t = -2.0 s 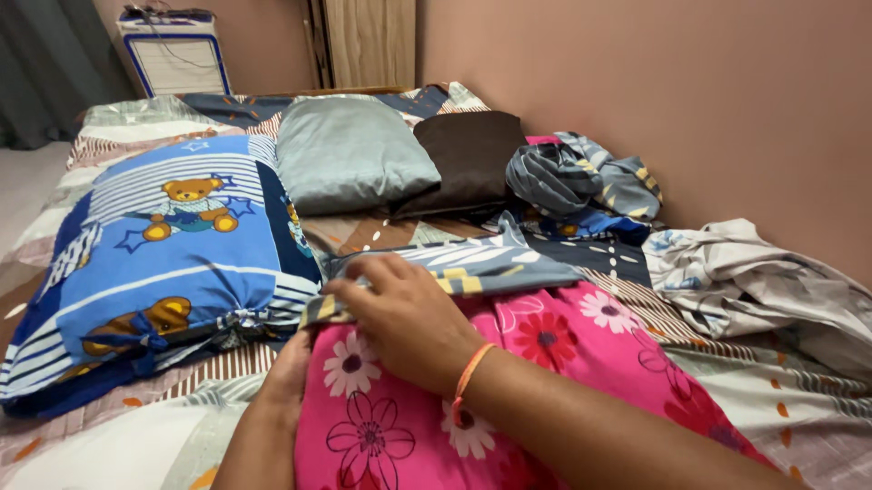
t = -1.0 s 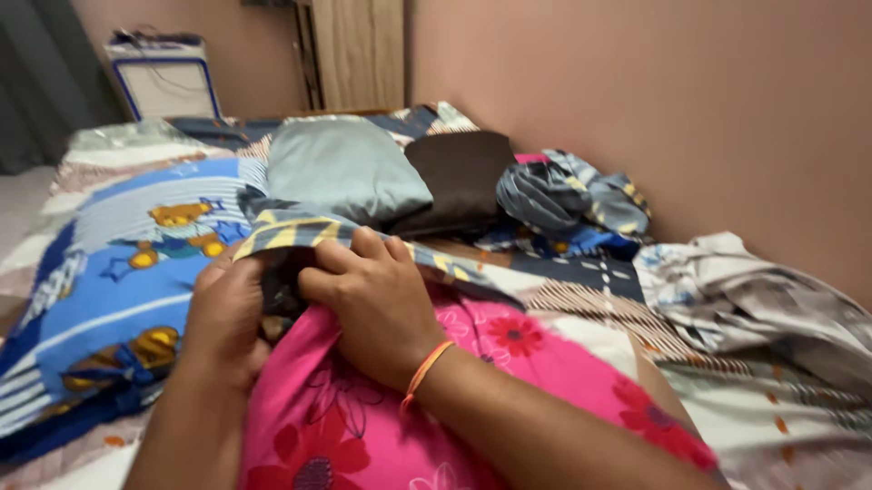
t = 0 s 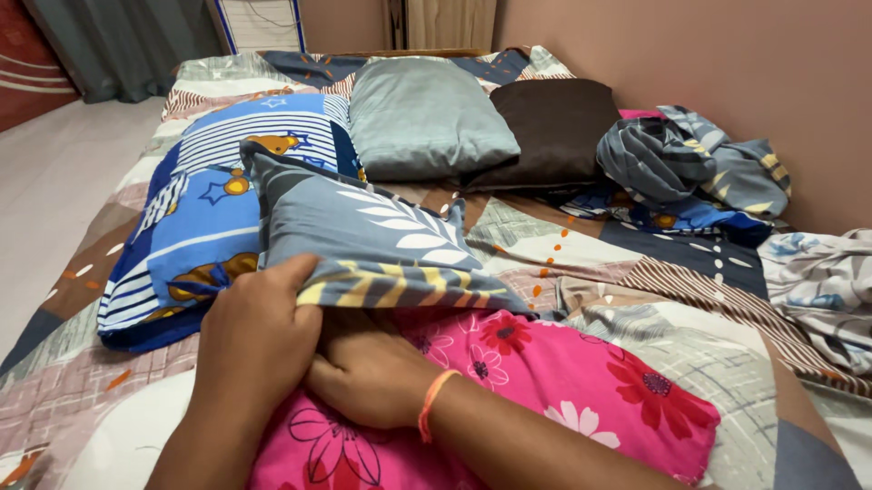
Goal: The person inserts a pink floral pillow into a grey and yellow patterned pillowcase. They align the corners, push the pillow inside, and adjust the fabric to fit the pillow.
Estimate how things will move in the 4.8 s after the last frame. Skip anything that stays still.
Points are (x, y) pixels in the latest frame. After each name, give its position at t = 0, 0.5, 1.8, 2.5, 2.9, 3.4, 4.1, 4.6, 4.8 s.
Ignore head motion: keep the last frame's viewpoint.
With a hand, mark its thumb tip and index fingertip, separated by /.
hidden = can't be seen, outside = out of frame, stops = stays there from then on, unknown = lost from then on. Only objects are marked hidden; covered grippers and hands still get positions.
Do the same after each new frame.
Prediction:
pink floral pillow: (497, 395) (496, 403) (407, 431) (469, 401) (474, 390) (656, 364) (664, 382) stops
grey and yellow leaf-patterned pillowcase: (361, 238) (367, 257) (358, 272) (371, 271) (391, 256) (638, 230) (631, 238) (636, 236) (621, 241)
left hand: (303, 303)/(318, 263) (346, 327)/(340, 289) (497, 313)/(494, 310) (499, 308)/(493, 290) (563, 245)/(566, 229) (692, 257)/(697, 226) (527, 277)/(525, 258) (503, 290)/(516, 267) (451, 311)/(455, 294)
right hand: (299, 364)/(298, 350) (309, 370)/(305, 360) (498, 333)/(495, 333) (526, 320)/(511, 333) (547, 270)/(532, 255) (726, 244)/(709, 239) (581, 340)/(595, 324) (529, 341)/(533, 298) (524, 341)/(533, 291)

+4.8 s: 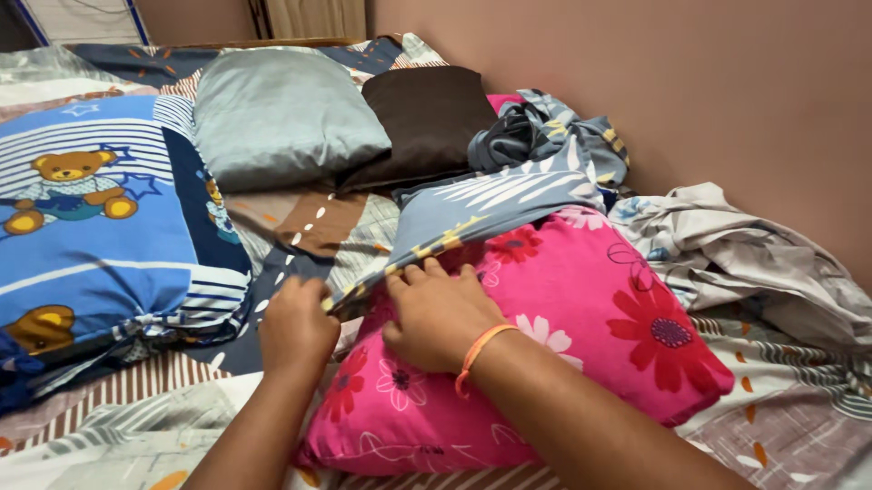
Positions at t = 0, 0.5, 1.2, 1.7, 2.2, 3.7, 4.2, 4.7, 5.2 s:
pink floral pillow: (518, 340) (525, 338) (495, 349) (504, 346) (526, 343) (454, 302) (218, 331) (198, 393) (185, 405)
grey and yellow leaf-patterned pillowcase: (484, 215) (468, 228) (477, 222) (503, 201) (493, 195) (528, 145) (233, 138) (173, 217) (150, 216)
left hand: (326, 309)/(329, 290) (342, 318)/(364, 309) (379, 319)/(369, 302) (450, 256)/(459, 235) (495, 219)/(491, 202) (443, 182)/(449, 178) (53, 132)/(113, 110) (116, 263)/(89, 225) (199, 326)/(181, 274)
right hand: (388, 329)/(397, 277) (347, 407)/(375, 355) (468, 284)/(470, 266) (528, 235)/(521, 233) (547, 177)/(537, 163) (461, 174)/(463, 151) (89, 179)/(109, 182) (77, 337)/(75, 321) (260, 290)/(275, 205)

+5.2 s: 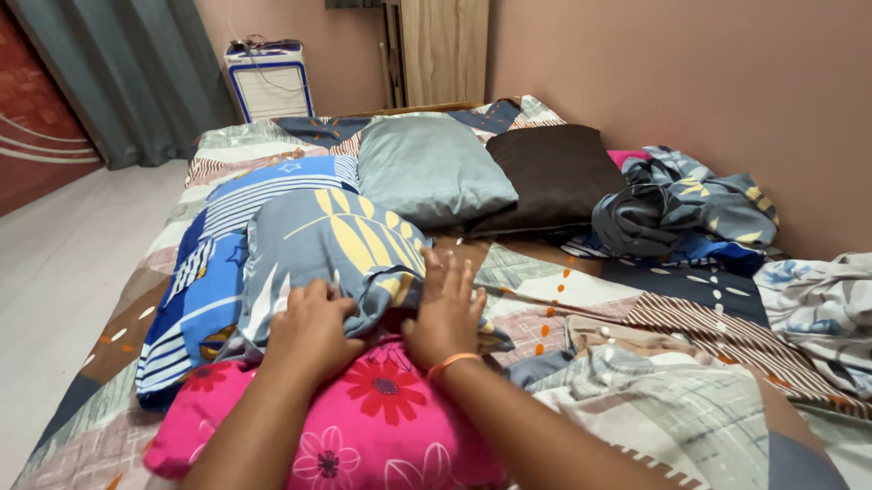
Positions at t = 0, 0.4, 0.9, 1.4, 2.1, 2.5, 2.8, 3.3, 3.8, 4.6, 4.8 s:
pink floral pillow: (347, 415) (353, 422) (318, 437) (345, 426) (394, 383) (523, 357) (661, 384) (657, 446) (658, 448) (643, 465) (645, 476)
grey and yellow leaf-patterned pillowcase: (341, 259) (343, 268) (335, 270) (357, 274) (361, 247) (463, 222) (568, 235) (565, 276) (543, 290) (591, 304) (579, 321)
left hand: (369, 349)/(356, 306) (383, 324)/(403, 275) (399, 317)/(412, 295) (392, 299)/(399, 262) (408, 250)/(398, 238) (440, 243)/(422, 215) (549, 254)/(531, 248) (527, 280)/(533, 257) (609, 329)/(549, 253) (488, 343)/(485, 316) (526, 375)/(538, 370)
right hand: (407, 325)/(426, 254) (442, 337)/(432, 331) (442, 351)/(479, 346) (458, 347)/(464, 327) (459, 306)/(453, 272) (548, 257)/(534, 216) (677, 256)/(656, 220) (665, 313)/(642, 291) (598, 303)/(600, 293) (554, 402)/(547, 386) (555, 395)/(548, 382)

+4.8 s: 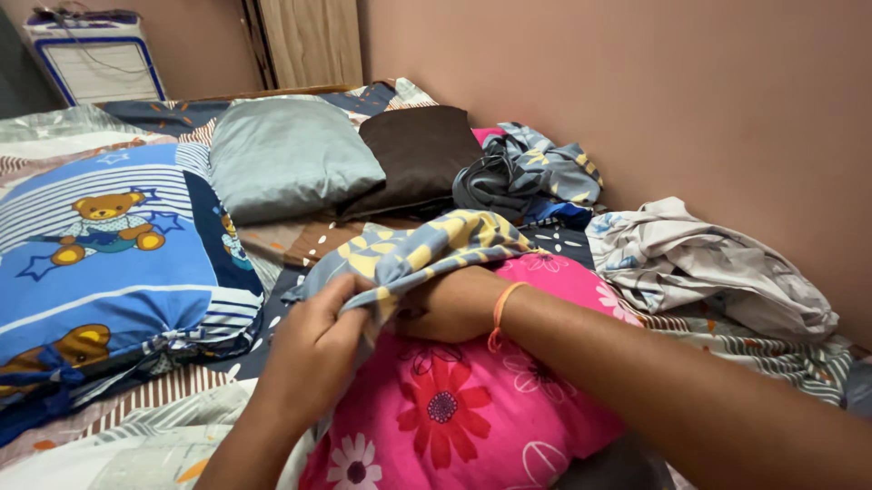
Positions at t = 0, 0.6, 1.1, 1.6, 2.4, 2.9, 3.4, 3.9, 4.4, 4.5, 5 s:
pink floral pillow: (470, 381) (477, 399) (491, 357) (503, 349) (490, 344) (472, 339) (497, 353) (522, 317) (513, 353) (508, 359) (503, 374)
grey and yellow leaf-patterned pillowcase: (402, 259) (403, 269) (368, 267) (363, 273) (377, 253) (381, 241) (362, 291) (397, 260) (404, 271) (405, 271) (461, 247)
left hand: (354, 311)/(372, 307) (482, 342)/(416, 272) (471, 261)/(446, 245) (471, 245)/(456, 240) (445, 240)/(439, 240) (533, 163)/(536, 146) (525, 237)/(516, 242) (507, 217)/(500, 210) (518, 223)/(526, 206) (521, 224)/(532, 197) (470, 261)/(471, 226)
right hand: (394, 328)/(394, 321) (452, 300)/(463, 285) (509, 258)/(511, 257) (541, 253)/(545, 277) (528, 241)/(512, 249) (505, 241)/(489, 239) (526, 226)/(501, 229) (575, 175)/(551, 184) (581, 240)/(571, 221) (565, 252)/(555, 242) (491, 401)/(468, 298)

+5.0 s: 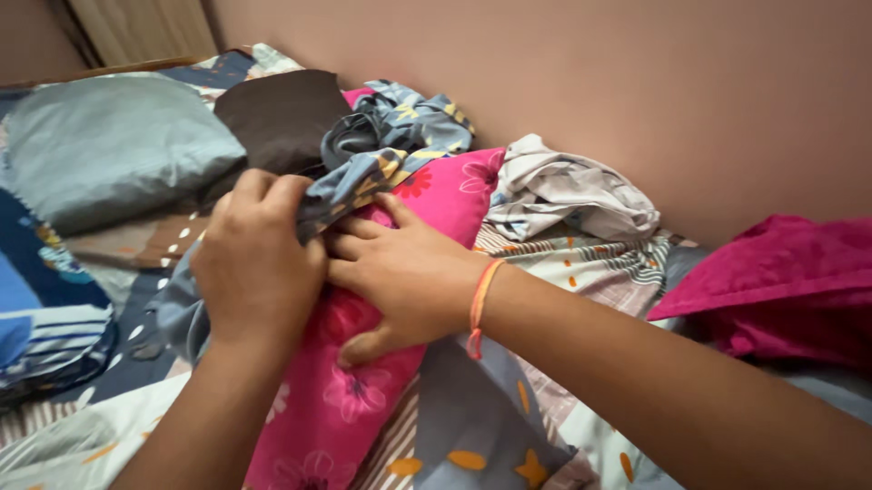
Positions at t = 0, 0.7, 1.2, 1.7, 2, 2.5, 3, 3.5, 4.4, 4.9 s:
pink floral pillow: (361, 333) (358, 329) (367, 308) (295, 267) (243, 219) (253, 228) (255, 211) (236, 253) (283, 257) (282, 253)
grey and yellow leaf-patterned pillowcase: (300, 218) (263, 243) (280, 235) (238, 194) (211, 319) (204, 329) (236, 309) (212, 337) (205, 186) (262, 176)
left hand: (313, 230)/(305, 195) (259, 302)/(250, 302) (247, 318)/(221, 305) (121, 273)/(109, 234) (103, 260)/(54, 257) (120, 281)/(111, 237) (100, 192)/(69, 191) (46, 188)/(103, 187) (147, 257)/(135, 192) (155, 222)/(161, 186)
right hand: (352, 362)/(316, 267) (294, 346)/(283, 324) (339, 384)/(275, 315) (205, 274)/(224, 222) (156, 192)/(183, 147) (163, 174)/(190, 141) (160, 203)/(133, 78) (182, 283)/(149, 216) (223, 247)/(215, 236) (283, 259)/(287, 187)

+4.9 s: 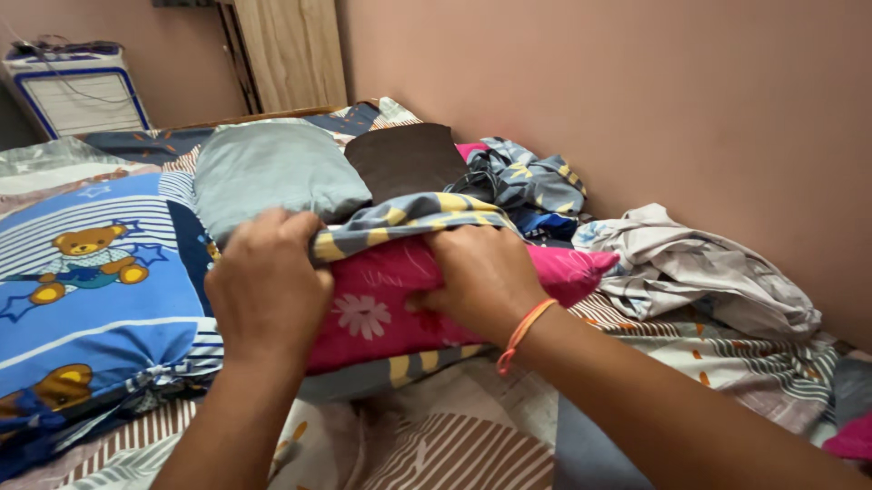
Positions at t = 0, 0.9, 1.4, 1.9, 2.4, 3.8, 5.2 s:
pink floral pillow: (409, 299) (406, 283) (378, 297) (373, 300) (349, 299) (319, 323) (320, 272)
grey and yellow leaf-patterned pillowcase: (402, 225) (385, 218) (350, 236) (386, 225) (396, 210) (373, 239) (344, 217)
left hand: (309, 259)/(319, 228) (355, 226)/(367, 199) (461, 199)/(452, 199) (496, 211)/(492, 185) (464, 216)/(464, 199) (469, 211)/(460, 210) (416, 164)/(420, 151)
right hand: (409, 306)/(421, 237) (432, 313)/(419, 215) (440, 239)/(444, 218) (435, 243)/(441, 217) (422, 248)/(428, 214) (380, 275)/(395, 224) (422, 226)/(448, 190)

